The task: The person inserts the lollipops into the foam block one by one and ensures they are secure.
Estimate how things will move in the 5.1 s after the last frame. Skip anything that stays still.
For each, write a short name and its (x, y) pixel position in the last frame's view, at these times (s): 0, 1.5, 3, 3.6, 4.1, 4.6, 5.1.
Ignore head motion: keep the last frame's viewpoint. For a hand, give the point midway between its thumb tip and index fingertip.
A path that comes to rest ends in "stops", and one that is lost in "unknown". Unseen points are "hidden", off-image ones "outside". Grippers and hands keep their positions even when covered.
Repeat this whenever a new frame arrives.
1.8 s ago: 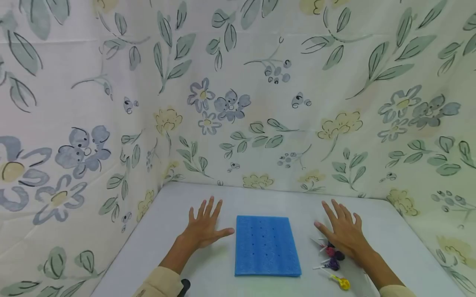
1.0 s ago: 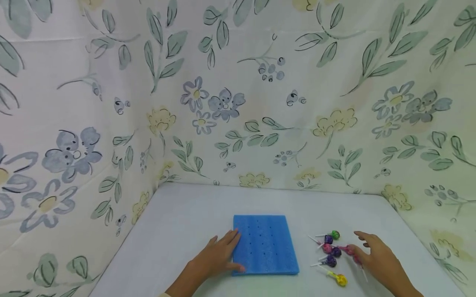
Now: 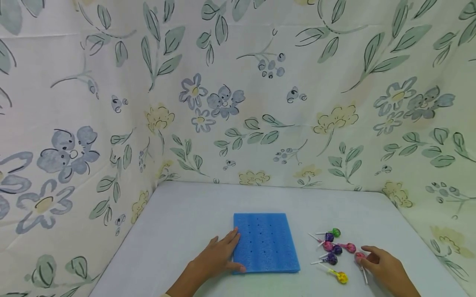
pink lollipop: (359, 258) (358, 246) (298, 225) (281, 221) (268, 219) (259, 217) (253, 218)
right hand: (361, 260) (360, 253) (294, 230) (276, 228) (263, 226) (255, 224) (250, 224)

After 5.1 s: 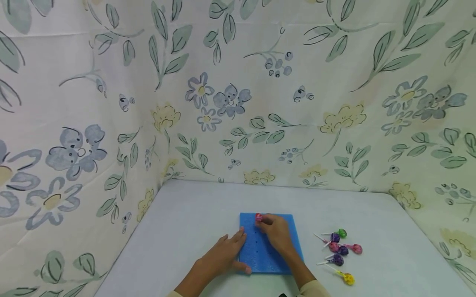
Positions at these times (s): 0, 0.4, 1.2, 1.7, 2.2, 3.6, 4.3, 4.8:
right hand: (256, 223) (256, 224) (277, 231) (293, 240) (311, 247) (345, 267) (343, 277) (345, 282)

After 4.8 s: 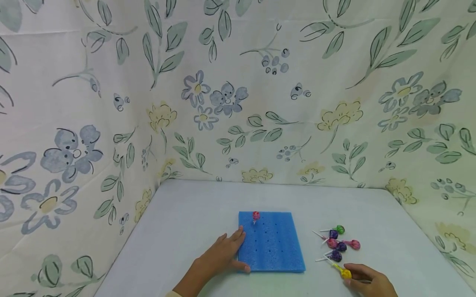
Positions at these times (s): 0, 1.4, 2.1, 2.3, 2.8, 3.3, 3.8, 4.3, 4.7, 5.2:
yellow lollipop: (346, 275) (343, 249) (329, 239) (325, 236) (314, 233) (296, 230) (286, 228) (275, 226) (268, 225) (262, 223)
right hand: (343, 278) (339, 245) (328, 242) (321, 242) (310, 238) (294, 237) (283, 235) (272, 232) (265, 232) (259, 228)

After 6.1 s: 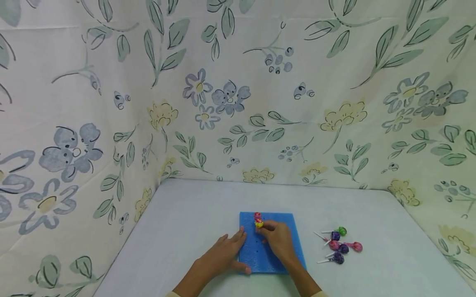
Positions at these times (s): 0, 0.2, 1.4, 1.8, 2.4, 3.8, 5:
right hand: (257, 229) (256, 230) (275, 232) (288, 234) (304, 238) (339, 252) (339, 261)

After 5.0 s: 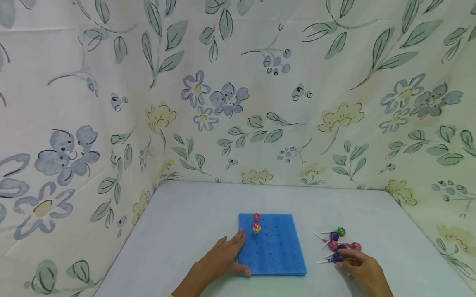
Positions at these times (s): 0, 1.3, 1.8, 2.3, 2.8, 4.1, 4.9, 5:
purple lollipop: (338, 257) (343, 246) (343, 242) (329, 235) (316, 236) (285, 236) (268, 233) (267, 234)
right hand: (338, 261) (340, 243) (336, 240) (326, 243) (312, 243) (281, 245) (265, 241) (263, 241)

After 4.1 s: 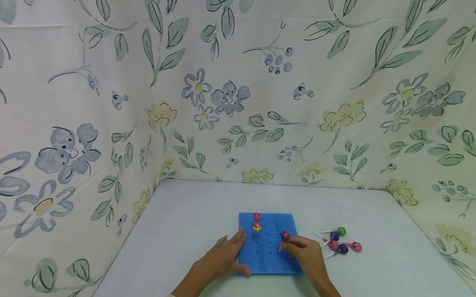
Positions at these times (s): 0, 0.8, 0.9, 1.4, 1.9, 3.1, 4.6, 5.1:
purple lollipop: (286, 235) (269, 233) (268, 233) (262, 233) (259, 232) stops
right hand: (282, 245) (265, 241) (264, 240) (258, 239) (256, 239) (269, 236) (340, 236) (356, 237)

